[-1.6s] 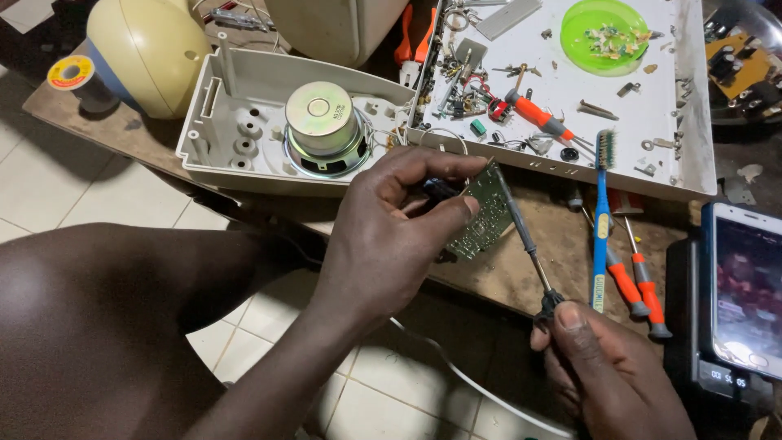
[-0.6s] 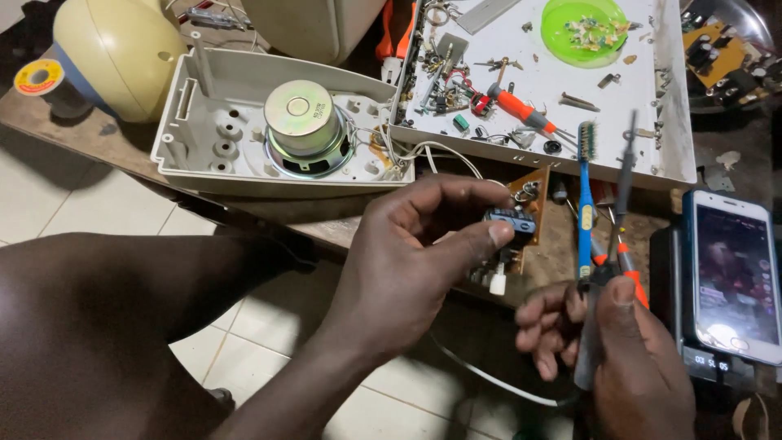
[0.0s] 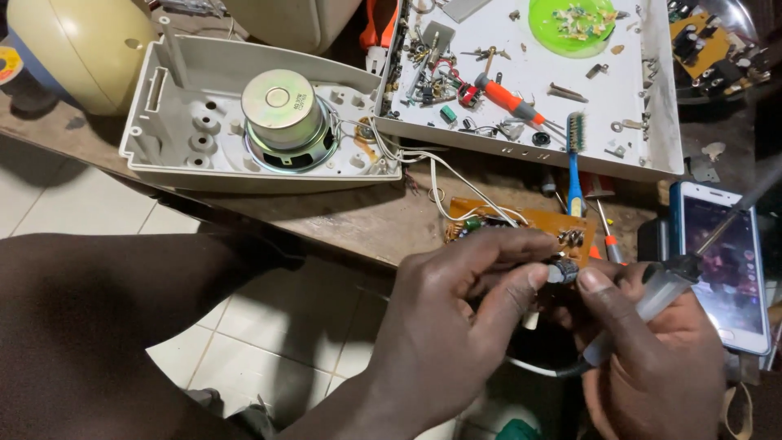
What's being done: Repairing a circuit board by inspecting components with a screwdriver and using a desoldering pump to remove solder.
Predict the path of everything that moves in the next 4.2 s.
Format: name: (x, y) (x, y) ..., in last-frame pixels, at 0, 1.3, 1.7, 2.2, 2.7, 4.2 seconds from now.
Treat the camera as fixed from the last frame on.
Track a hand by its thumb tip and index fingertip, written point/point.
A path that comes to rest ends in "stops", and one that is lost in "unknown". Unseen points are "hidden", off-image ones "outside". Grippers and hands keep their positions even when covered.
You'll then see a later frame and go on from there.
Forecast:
green and brown circuit board: (519, 241) (495, 237) (500, 237) (494, 238) (489, 238) (510, 220)
soldering iron with gray handle: (682, 269) (675, 266) (676, 267) (666, 268) (661, 260) (672, 296)
left hand: (536, 265)/(548, 245) (436, 213)/(438, 192) (435, 214)/(440, 192) (425, 201)/(434, 182) (414, 188)/(433, 183) (495, 236)/(451, 173)
right hand: (592, 272)/(610, 287) (588, 273)/(608, 286) (559, 281)/(586, 261) (559, 283)/(602, 288) (573, 273)/(589, 260) (545, 295)/(602, 304)

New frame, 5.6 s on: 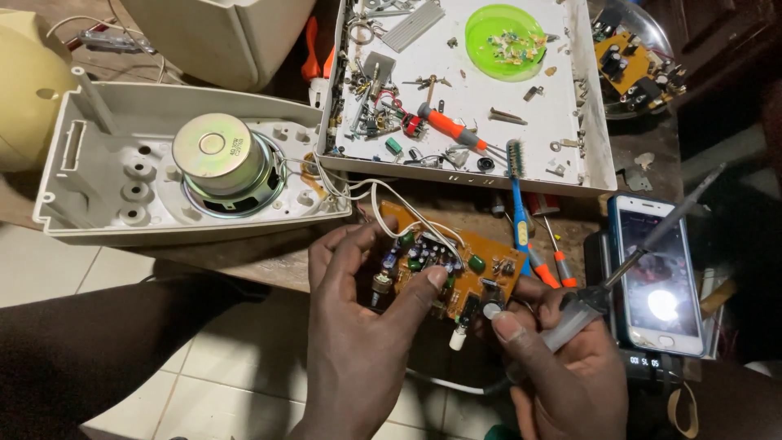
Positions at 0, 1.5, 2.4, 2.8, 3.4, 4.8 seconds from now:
green and brown circuit board: (445, 265) (431, 293) (457, 317) (457, 309) (440, 302) (426, 289)
soldering iron with gray handle: (591, 299) (604, 348) (635, 364) (644, 351) (615, 310) (589, 303)
left hand: (436, 272)/(391, 228) (370, 261)/(467, 261) (447, 288)/(458, 255) (465, 286)/(435, 244) (461, 280)/(393, 230) (425, 271)/(375, 211)
right hand: (501, 315)/(504, 277) (505, 359)/(545, 380) (520, 387)/(564, 392) (515, 376)/(573, 366) (514, 352)/(565, 338) (495, 302)/(536, 331)

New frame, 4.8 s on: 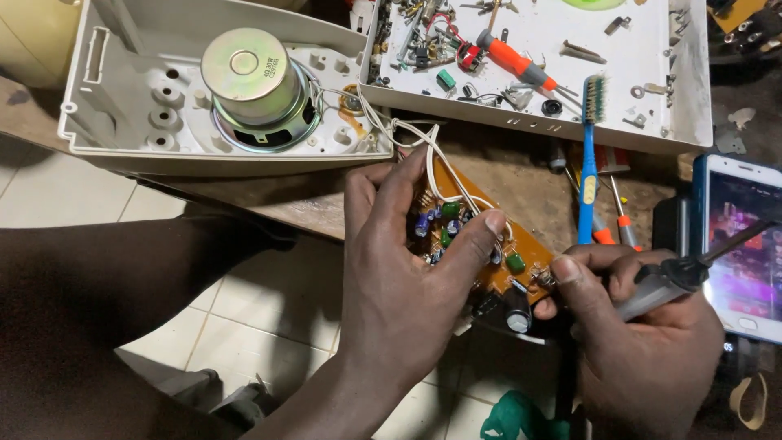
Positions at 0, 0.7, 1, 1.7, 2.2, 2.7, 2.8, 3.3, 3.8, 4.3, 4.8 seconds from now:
green and brown circuit board: (484, 242) (478, 238) (481, 237) (488, 237) (500, 235) (503, 229) (506, 229) (517, 230) (513, 231) (498, 224) (521, 240)
soldering iron with gray handle: (686, 273) (691, 273) (690, 267) (698, 269) (701, 258) (707, 268) (708, 272) (716, 284) (714, 290) (710, 293) (737, 326)
left hand: (492, 219)/(434, 148) (472, 198)/(430, 146) (469, 193)/(431, 147) (467, 192)/(433, 153) (500, 209)/(423, 146) (547, 248)/(481, 173) (553, 251)/(489, 174) (585, 292)/(494, 148) (480, 232)/(528, 181) (408, 176)/(519, 176) (502, 233)/(538, 196)
right hand: (559, 265)/(610, 300) (571, 278)/(604, 304) (572, 282)/(611, 295) (574, 287)/(627, 303) (589, 272)/(633, 292) (584, 285)/(632, 301) (581, 290)/(631, 302) (586, 310)/(635, 312) (590, 311)/(635, 326) (590, 315)/(630, 332) (608, 357)/(653, 364)

